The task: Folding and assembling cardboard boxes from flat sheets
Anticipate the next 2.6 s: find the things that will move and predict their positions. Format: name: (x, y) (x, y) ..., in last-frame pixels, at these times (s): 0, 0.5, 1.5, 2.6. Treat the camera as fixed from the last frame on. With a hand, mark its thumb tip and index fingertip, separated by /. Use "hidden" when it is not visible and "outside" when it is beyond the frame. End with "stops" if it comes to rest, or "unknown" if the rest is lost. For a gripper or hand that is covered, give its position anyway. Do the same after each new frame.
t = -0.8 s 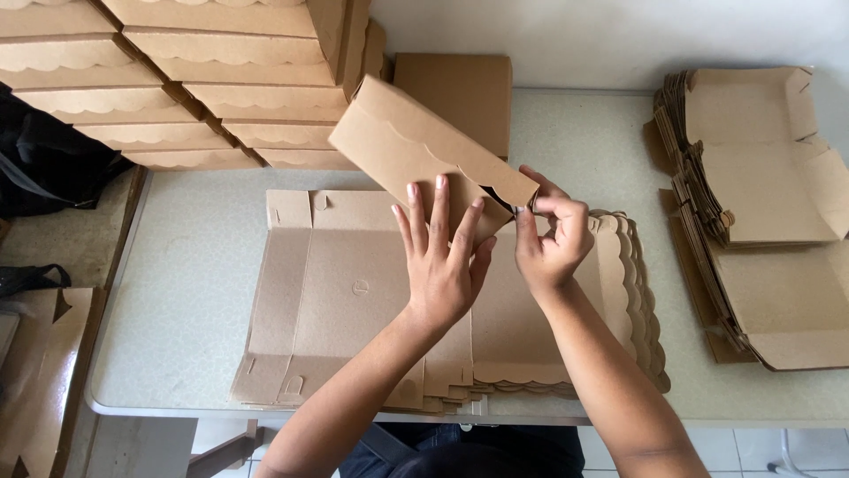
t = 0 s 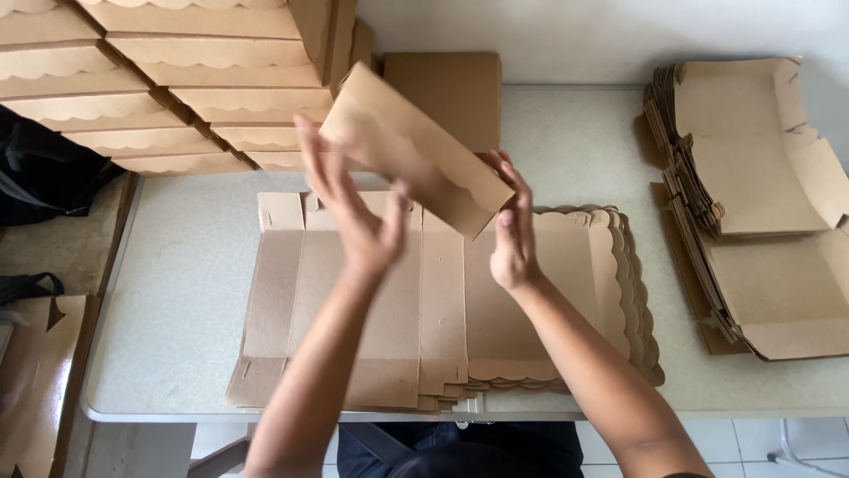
assembled brown cardboard box: (417, 150) (426, 188) (434, 173) (439, 82)
left hand: (405, 181)/(342, 129) (361, 196)/(285, 151) (369, 209)/(349, 165) (408, 169)/(367, 139)
right hand: (509, 213)/(501, 160) (521, 215)/(524, 163) (489, 229)/(515, 173) (503, 163)/(528, 132)

